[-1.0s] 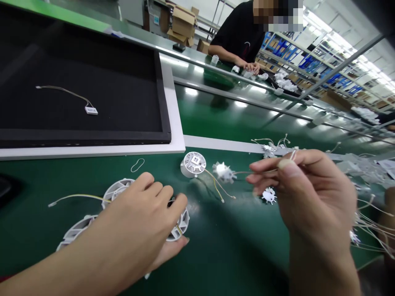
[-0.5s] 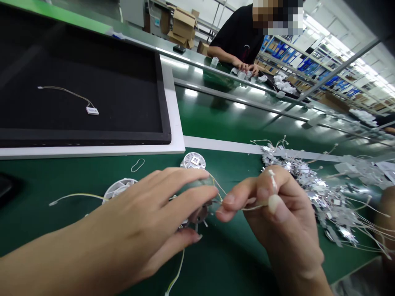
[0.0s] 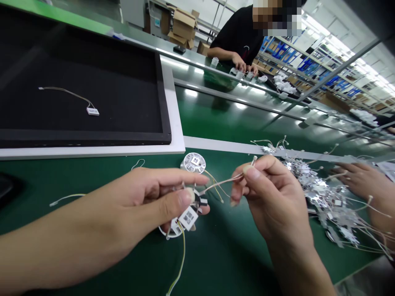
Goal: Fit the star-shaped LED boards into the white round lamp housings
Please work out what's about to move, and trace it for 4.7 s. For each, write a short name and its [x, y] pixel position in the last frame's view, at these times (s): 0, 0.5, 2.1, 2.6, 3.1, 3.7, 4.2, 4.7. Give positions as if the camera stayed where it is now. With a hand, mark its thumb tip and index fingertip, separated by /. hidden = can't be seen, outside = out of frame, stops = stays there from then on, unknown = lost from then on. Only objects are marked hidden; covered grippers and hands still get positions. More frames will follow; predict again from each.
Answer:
white round lamp housing: [172, 225] [172, 225] [172, 225] [172, 225] [174, 220] [179, 227] stops
star-shaped LED board: [195, 204] [194, 207] [188, 198] [196, 190] [199, 197] [190, 212] [181, 221] [182, 221]
left hand: [205, 194]/[200, 182] [196, 216]/[194, 179] [195, 195]/[198, 182] [177, 198]/[188, 170] [163, 227]/[194, 178] [190, 215]/[193, 211] [170, 231]/[181, 221] [171, 232]/[189, 216]
right hand: [243, 165]/[249, 175] [216, 208]/[213, 171] [192, 215]/[188, 213] [203, 190]/[204, 211] [202, 204]/[209, 220] [192, 218]/[205, 232] [188, 228]/[202, 244] [188, 228]/[206, 245]

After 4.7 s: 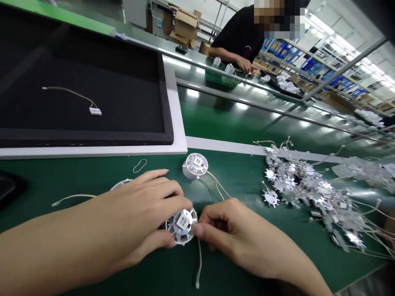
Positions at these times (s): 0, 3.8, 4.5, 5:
white round lamp housing: [181, 227] [212, 162] stops
star-shaped LED board: [183, 222] [215, 157] stops
white round lamp housing: [122, 185] hidden hidden [178, 211]
star-shaped LED board: hidden hidden [263, 172] [236, 178]
right hand: [190, 229]/[208, 247] [278, 184]/[271, 181] [329, 155]/[327, 143] [336, 194]/[340, 176]

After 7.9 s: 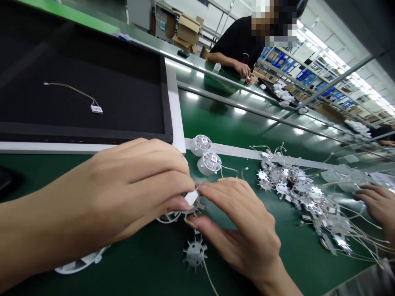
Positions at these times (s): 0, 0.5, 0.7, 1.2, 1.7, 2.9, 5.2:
star-shaped LED board: [193, 202] [191, 192] [192, 196] [190, 206] [196, 198] [193, 198] [191, 206]
left hand: [185, 191]/[187, 197] [187, 199]/[174, 207] [188, 188]/[174, 203] [198, 190]/[204, 208] [197, 199]/[215, 185] [193, 198]/[201, 190] [196, 198]/[194, 203]
right hand: [189, 213]/[196, 195] [191, 202]/[194, 192] [191, 204]/[196, 194] [194, 221]/[198, 200] [199, 213]/[199, 191] [201, 206]/[199, 199] [201, 207]/[196, 209]

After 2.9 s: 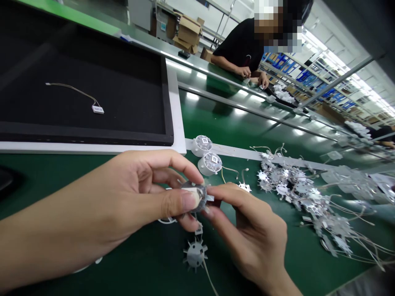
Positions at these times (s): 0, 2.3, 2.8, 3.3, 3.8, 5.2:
star-shaped LED board: [194, 198] [192, 206] [196, 202] [200, 214] [197, 209] [195, 196]
left hand: [194, 198]/[202, 191] [197, 199]/[195, 204] [201, 193]/[196, 197] [205, 209]/[209, 216] unknown
right hand: [202, 206]/[200, 199] [202, 207]/[197, 209] [207, 205]/[200, 207] [201, 211]/[202, 234] [199, 208]/[202, 226] [198, 201]/[194, 209]

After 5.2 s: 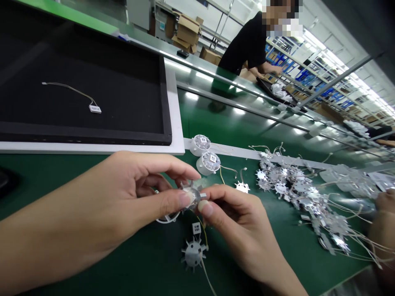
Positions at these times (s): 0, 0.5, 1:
star-shaped LED board: [192, 196] [186, 196] [174, 203]
left hand: [191, 192]/[194, 183] [186, 204]/[193, 179] [172, 215]/[173, 198]
right hand: [195, 201]/[191, 209] [193, 196]/[191, 210] [184, 200]/[183, 210]

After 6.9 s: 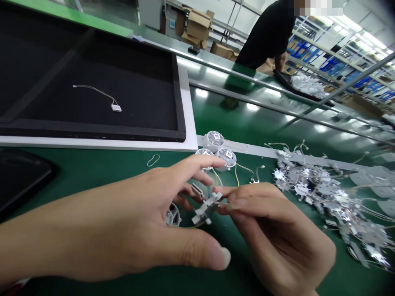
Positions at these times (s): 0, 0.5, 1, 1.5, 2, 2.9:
star-shaped LED board: [207, 208] [208, 200] [214, 220] [221, 200] [218, 199] [223, 207]
right hand: [233, 211]/[230, 213] [235, 214]/[225, 225] [208, 222]/[213, 189] [215, 210]/[217, 204] [210, 211]/[219, 174] [205, 230]/[217, 184]

